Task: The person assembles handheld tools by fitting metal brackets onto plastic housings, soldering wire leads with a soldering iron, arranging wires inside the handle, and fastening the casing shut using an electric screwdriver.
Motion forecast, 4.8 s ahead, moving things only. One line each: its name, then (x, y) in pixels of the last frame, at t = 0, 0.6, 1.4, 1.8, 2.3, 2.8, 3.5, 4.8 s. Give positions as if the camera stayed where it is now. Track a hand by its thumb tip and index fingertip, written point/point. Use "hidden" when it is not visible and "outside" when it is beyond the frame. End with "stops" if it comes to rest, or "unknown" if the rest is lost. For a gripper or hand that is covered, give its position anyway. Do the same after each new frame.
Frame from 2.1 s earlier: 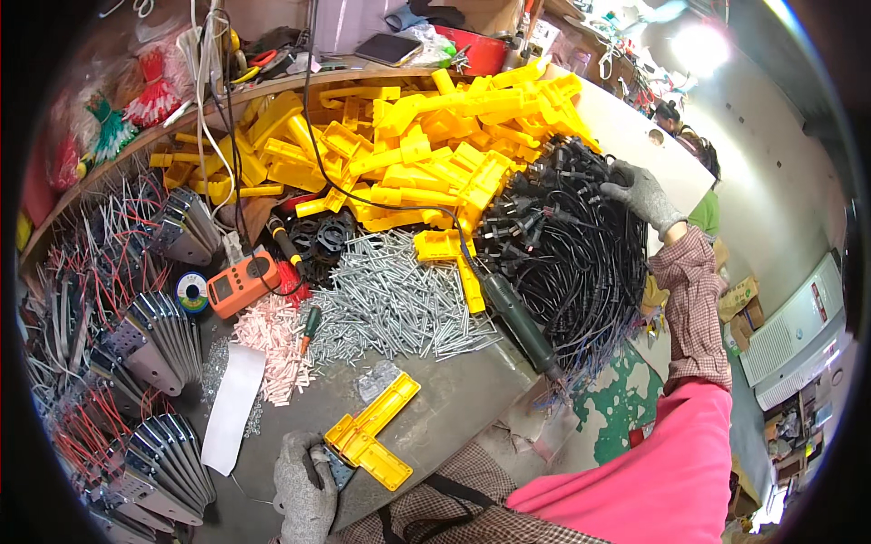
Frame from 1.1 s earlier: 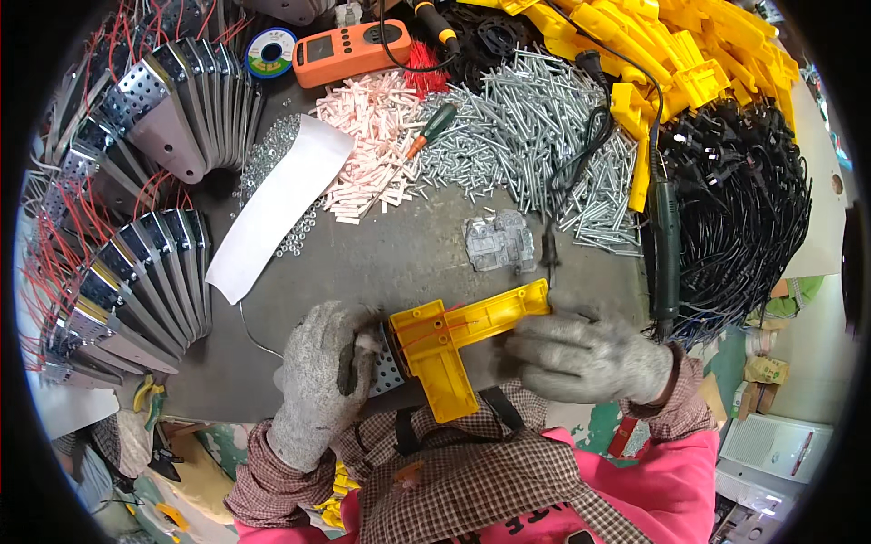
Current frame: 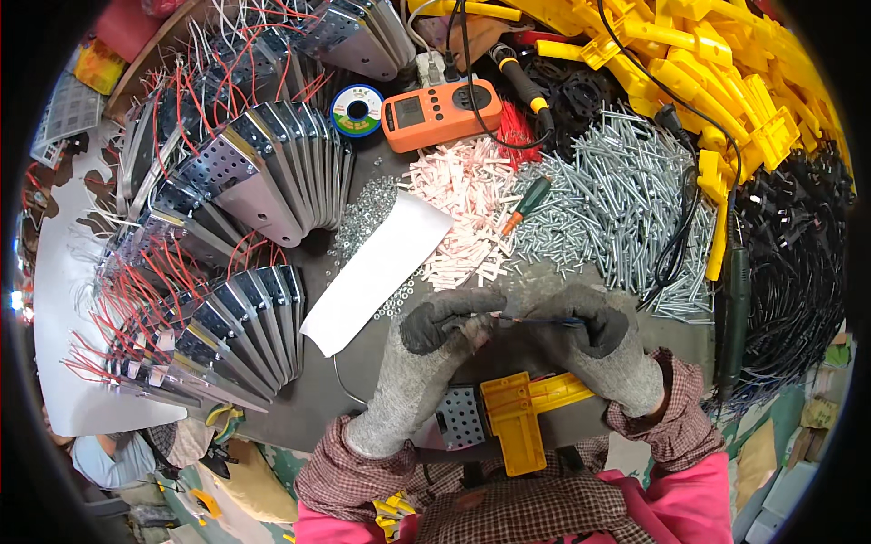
black power cord with plug: (670, 261) (672, 261) (670, 260) (677, 264) (679, 264) (682, 271) stops
small white insulating sleeve: (495, 316) hidden hidden hidden (558, 281) (539, 329) (535, 346) hidden
small white insulating sleeve: hidden hidden hidden hidden hidden (480, 266) (474, 304) (508, 316)
left hand: (480, 328)/(488, 303) (484, 338)/(495, 312) (484, 371)/(485, 350) (487, 371)/(489, 352) (468, 300)/(484, 268) (483, 261)/(473, 247) (482, 319)/(483, 295) (501, 321)/(488, 304)
right hand: (544, 336)/(533, 326) (542, 330)/(525, 313) (530, 365)/(508, 350) (532, 364)/(512, 341) (572, 290)/(548, 278) (548, 316)/(537, 304) (544, 326)/(538, 323) (542, 336)/(530, 312)

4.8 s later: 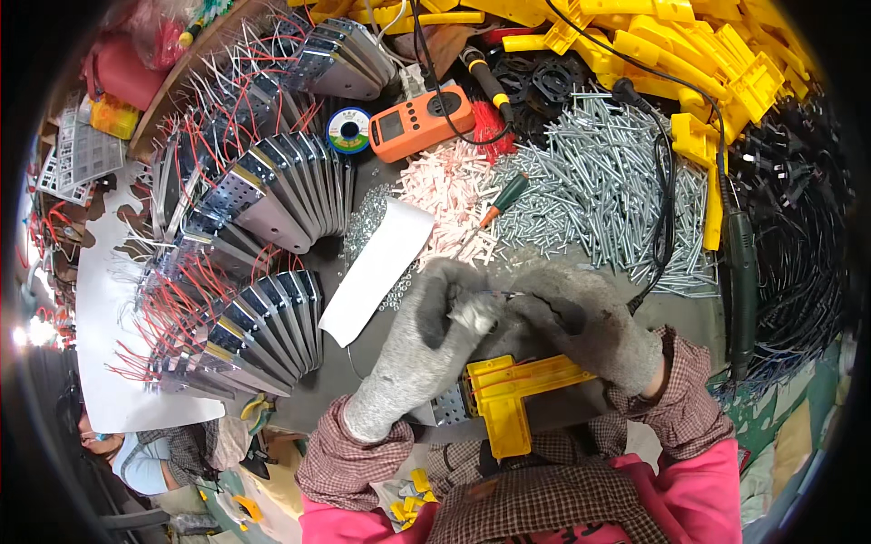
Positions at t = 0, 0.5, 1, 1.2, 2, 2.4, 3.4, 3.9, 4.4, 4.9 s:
black power cord with plug: (663, 242) (676, 227) (666, 234) (670, 237) (655, 251) (645, 259) (640, 257) (632, 262) (631, 265) (624, 269)
thin red sleeve tube: hidden hidden hidden (536, 279) (512, 312) (502, 354) (518, 335) (514, 338) hidden hidden
left hand: (483, 301)/(475, 286) (443, 375)/(426, 360) (493, 178)/(504, 150) (504, 351)/(533, 323) (497, 329)/(501, 311) (488, 384)/(478, 363) (511, 356)/(501, 320) (500, 355)/(484, 311) (505, 358)/(502, 346) (512, 377)/(498, 337)
right hand: (527, 314)/(513, 292) (556, 282)/(539, 268) (541, 272)/(520, 255) (554, 264)/(525, 261) (536, 319)/(530, 302) (528, 365)/(521, 341) (519, 334)/(524, 333) (523, 331)/(515, 326) (527, 351)/(526, 340) (529, 353)/(519, 347)

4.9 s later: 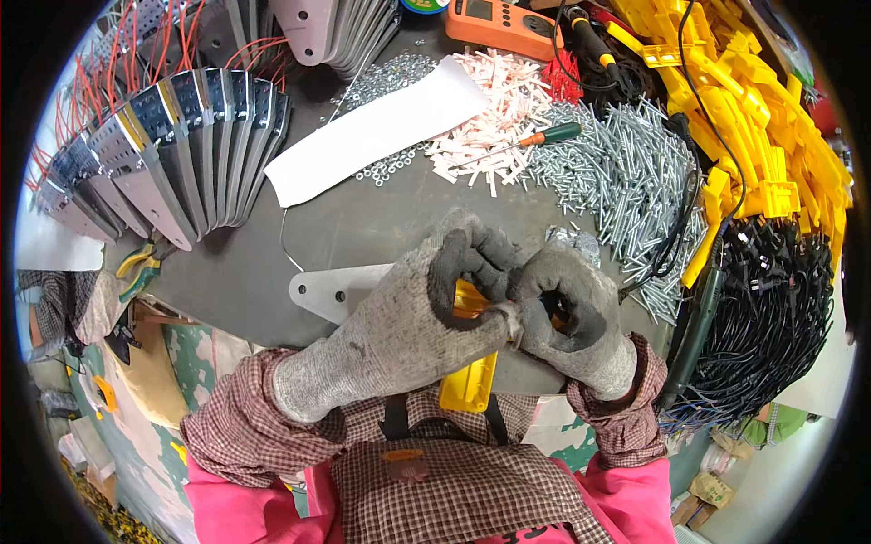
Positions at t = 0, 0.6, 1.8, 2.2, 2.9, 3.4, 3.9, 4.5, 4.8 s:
black power cord with plug: (672, 248) (675, 246) (665, 260) (666, 257) (661, 266) (668, 250) stops
thin red sleeve tube: hidden hidden hidden (510, 284) (503, 281) hidden hidden hidden (491, 262)
left hand: (511, 316)/(504, 264) (500, 314)/(505, 214) (494, 308)/(581, 233) (477, 289)/(524, 211) (440, 376)/(475, 351) (471, 344)/(499, 319) (488, 334)/(495, 276) (490, 327)/(503, 310) (486, 330)/(493, 302)
right hand: (522, 297)/(521, 285) (524, 321)/(524, 311) (524, 313)/(520, 286) (524, 295)/(525, 283) (522, 276)/(505, 277) (559, 343)/(545, 318) (525, 309)/(514, 292) (527, 333)/(521, 302) (516, 327)/(509, 301)

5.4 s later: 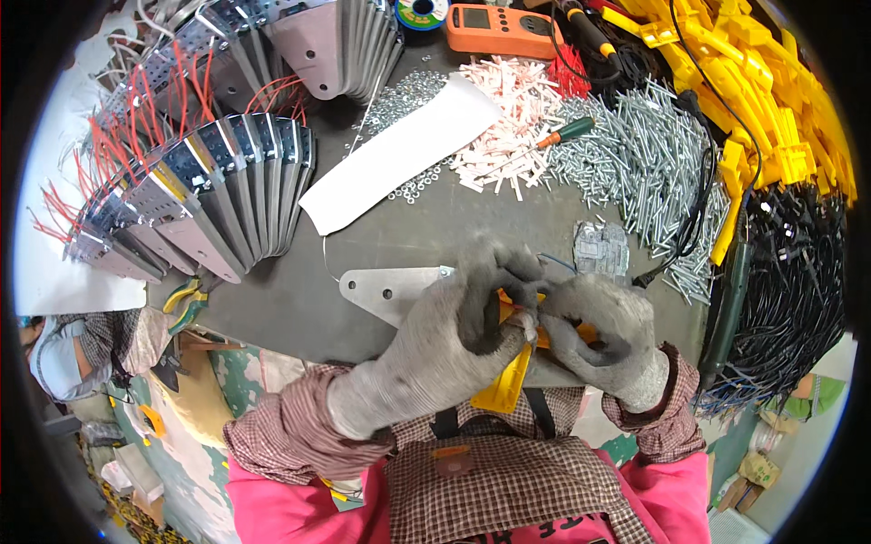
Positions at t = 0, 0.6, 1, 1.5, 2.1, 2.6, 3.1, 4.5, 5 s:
black power cord with plug: (691, 228) (687, 234) (690, 231) (697, 225) (636, 287) stops
black and yellow soldering iron: (593, 35) (593, 35) (593, 35) (593, 35) (596, 40) (640, 136) (618, 147) (677, 124) (672, 122)
solder wire on blue spool: (422, 11) (422, 11) (422, 11) (422, 11) outside (421, 6) (420, 6) (417, 1) outside
left hand: (524, 325)/(529, 281) (502, 328)/(532, 299) (501, 315)/(515, 270) (328, 290)/(342, 246) (432, 313)/(457, 262) (473, 241)/(499, 226) (485, 246)/(504, 226) (508, 144)/(511, 113) unknown
right hand: (546, 330)/(547, 311) (541, 333)/(534, 301) (558, 316)/(534, 282) (548, 301)/(549, 287) (599, 59)/(588, 24) (670, 89)/(638, 95) (647, 95)/(620, 105) (711, 88)/(678, 85) (712, 92)/(681, 89)

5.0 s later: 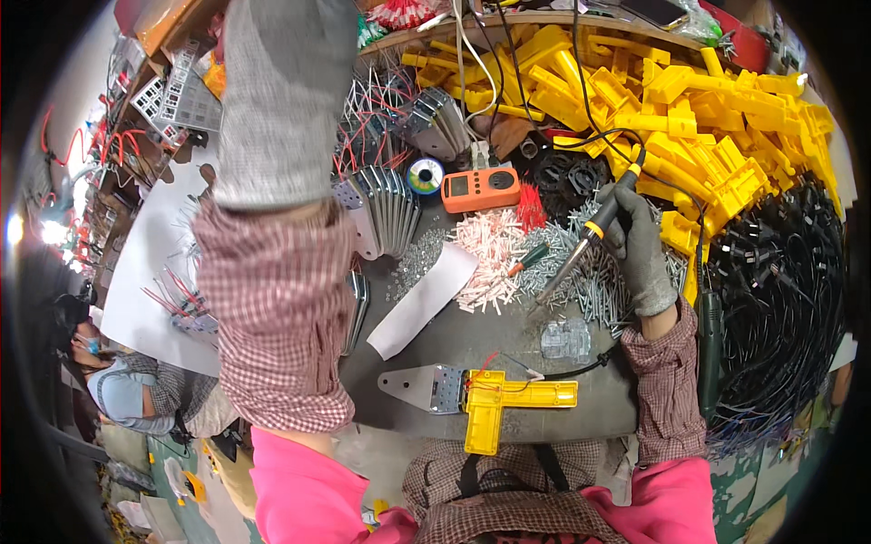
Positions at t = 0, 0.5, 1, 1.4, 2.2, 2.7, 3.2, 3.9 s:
yellow plastic housing with metal bracket: (485, 393) (485, 393) (485, 393) (485, 393) (501, 392) (501, 395) (500, 381) (500, 381)
black power cord with plug: (606, 356) (606, 356) (606, 356) (606, 356) (606, 356) (624, 328) (642, 297) (640, 297)
black and yellow soldering iron: (596, 227) (576, 256) (554, 281) (553, 281) (594, 245) (556, 173) (539, 170) (539, 170)
solder wire on blue spool: (425, 175) (436, 176) (434, 190) stops
left hand: outside (457, 381)/(472, 354) (481, 383)/(485, 354) (485, 394)/(487, 357) (482, 402)/(502, 380) (496, 400)/(502, 380) (528, 397)/(534, 361) (498, 388)/(501, 370)
right hand: (627, 186)/(603, 197) (593, 200)/(570, 221) (565, 227)/(546, 246) (562, 230)/(547, 245) (610, 194)/(587, 204) (555, 178)/(547, 158) (560, 371)/(566, 360) (540, 374)/(537, 370)

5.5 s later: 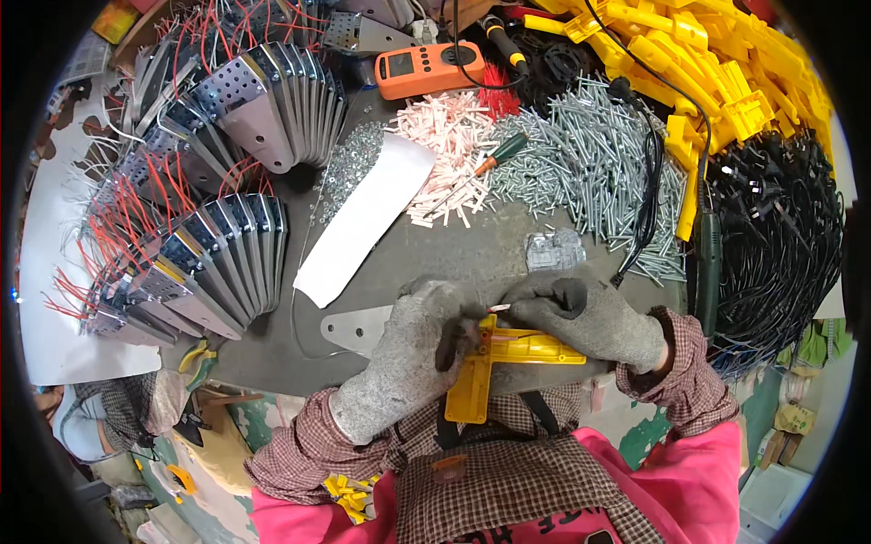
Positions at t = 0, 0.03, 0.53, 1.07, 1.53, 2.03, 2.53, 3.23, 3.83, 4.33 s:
yellow plastic housing with metal bracket: (480, 345) (480, 345) (475, 333) (461, 333) (455, 316) (470, 315) (405, 303) (436, 274) (452, 301) (469, 306)
black power cord with plug: (645, 218) (645, 217) (645, 218) (640, 187) (640, 187) (640, 187) (643, 194) (645, 203) (649, 186) (633, 192)
small white insulating sleeve: (499, 307) (499, 307) (487, 277) (481, 267) (481, 267) (481, 267) hidden hidden hidden hidden
small white insulating sleeve: (482, 330) (484, 333) (482, 358) (491, 347) (491, 347) (491, 347) hidden hidden hidden hidden
green and orange screwdriver: (502, 152) (502, 152) (502, 152) (502, 152) (590, 261) (548, 316) (532, 214) (507, 120) stops
left hand: (466, 344)/(487, 303) (466, 344)/(492, 306) (462, 365)/(472, 346) (460, 375)/(469, 346) (472, 379)/(471, 343) (474, 381)/(479, 343) (514, 341)/(539, 282) (371, 318)/(383, 285) (457, 370)/(458, 323) (483, 323)/(472, 274)
right hand: (523, 308)/(513, 308) (522, 308)/(512, 309) (502, 281)/(514, 268) (519, 210)/(506, 194) (602, 288)/(577, 255) (500, 355)/(522, 328) (479, 333)/(457, 307) (586, 286)/(578, 264) (601, 263)/(598, 248) (581, 287)/(572, 260)

